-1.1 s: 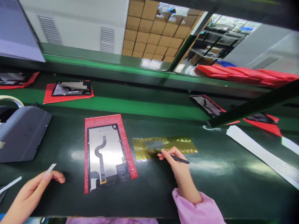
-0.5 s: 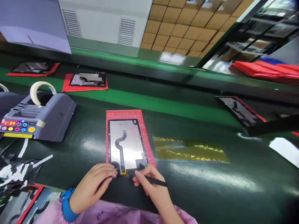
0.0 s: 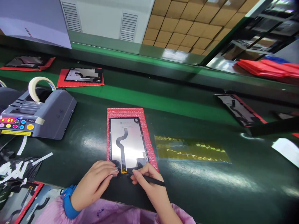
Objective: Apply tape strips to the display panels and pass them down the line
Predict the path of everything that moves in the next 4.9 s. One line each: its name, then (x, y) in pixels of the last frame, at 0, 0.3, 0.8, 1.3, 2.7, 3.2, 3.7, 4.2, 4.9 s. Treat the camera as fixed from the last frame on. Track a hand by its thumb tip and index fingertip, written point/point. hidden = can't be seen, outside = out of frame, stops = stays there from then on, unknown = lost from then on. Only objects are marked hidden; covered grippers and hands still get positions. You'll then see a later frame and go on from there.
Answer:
display panel on red bubble sleeve: (128, 144) (128, 144) (128, 144) (128, 144) (128, 144) (128, 144) (140, 108) (166, 62) (166, 62)
black tweezers: (150, 179) (151, 179) (150, 180) (150, 179) (131, 138) (129, 127) (193, 159) (176, 140) hidden
white tape strip: (114, 174) (115, 174) (115, 175) (121, 181) hidden hidden hidden hidden hidden
left hand: (110, 176)/(120, 175) (109, 175)/(119, 175) (110, 175)/(120, 175) (110, 177)/(125, 177) (127, 171)/(128, 163) (124, 171)/(127, 163) (139, 133)/(143, 122) (157, 120)/(166, 113) unknown
right hand: (133, 170)/(140, 178) (134, 170)/(141, 178) (133, 170)/(140, 179) (134, 169)/(140, 178) (118, 142)/(129, 140) (123, 126)/(131, 127) (183, 152)/(184, 152) (167, 131)/(170, 127) unknown

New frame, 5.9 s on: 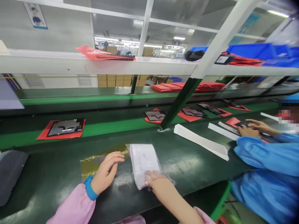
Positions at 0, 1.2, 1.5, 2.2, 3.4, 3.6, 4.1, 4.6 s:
clear plastic bag of tape sheets: (145, 164) (148, 163) (146, 160) (175, 181) (163, 178) (154, 171) (153, 171) (153, 167)
left hand: (116, 163)/(124, 163) (138, 163)/(141, 165) (131, 160)/(133, 157) (159, 196)/(160, 168) (155, 175)/(158, 154) (144, 177)/(154, 162) (141, 193)/(147, 169) (144, 176)/(137, 162)
right hand: (142, 177)/(142, 175) (158, 187)/(147, 177) (153, 169)/(150, 172) (199, 175)/(210, 176) (164, 169)/(158, 166) (163, 197)/(150, 180) (155, 192)/(147, 178) (151, 173)/(145, 168)

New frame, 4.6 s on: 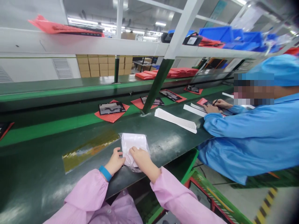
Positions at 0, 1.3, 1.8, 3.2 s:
clear plastic bag of tape sheets: (135, 149) (124, 140) (116, 138) (110, 142)
left hand: (127, 159)/(121, 148) (131, 140)/(120, 129) (114, 135)/(108, 128) (106, 141)/(94, 129)
right hand: (134, 155)/(128, 152) (126, 131)/(128, 135) (118, 130)/(118, 126) (115, 138)/(106, 132)

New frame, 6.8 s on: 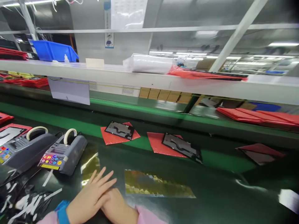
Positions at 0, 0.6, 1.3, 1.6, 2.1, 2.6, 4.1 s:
yellow tape sheet: (90, 167) (79, 176) stops
display panel with flex cable: (120, 130) (114, 126) (206, 144) (215, 199) (220, 215) (125, 170) hidden
red bubble sleeve: (114, 137) (108, 133) (201, 150) (170, 163) (171, 194) (132, 152) (114, 199)
display panel on red bubble sleeve: (180, 147) (180, 147) (180, 147) (180, 147) (180, 147) (180, 147) (126, 163)
left hand: (108, 198)/(118, 185) (87, 197)/(97, 181) (191, 198)/(191, 177) (190, 195)/(177, 176) (159, 182)/(163, 181) (115, 173)/(110, 161) (125, 168)/(124, 168)
right hand: (97, 196)/(91, 195) (126, 134)/(120, 134) (225, 161)/(214, 153) outside/(202, 220) outside/(223, 214) (154, 154)/(149, 149) (121, 195)/(116, 178)

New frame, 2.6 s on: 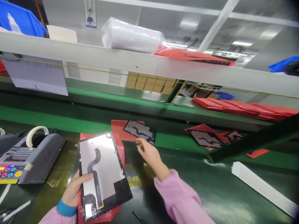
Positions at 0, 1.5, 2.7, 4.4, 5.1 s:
black tweezers: (139, 218) (139, 218) (139, 218) (139, 218) (162, 192)
red bubble sleeve: (114, 149) (94, 205) stops
display panel on red bubble sleeve: (139, 131) (106, 164) (100, 165) (88, 187) (88, 187)
display panel on red bubble sleeve: (206, 138) (206, 138) (206, 138) (115, 164) (99, 171)
left hand: (96, 176)/(91, 160) (103, 172)/(104, 170) (89, 164)/(91, 161) unknown
right hand: (138, 148)/(133, 142) (101, 200)/(95, 182) (115, 152)/(116, 148) (138, 191)/(145, 184) (161, 197)/(158, 191)

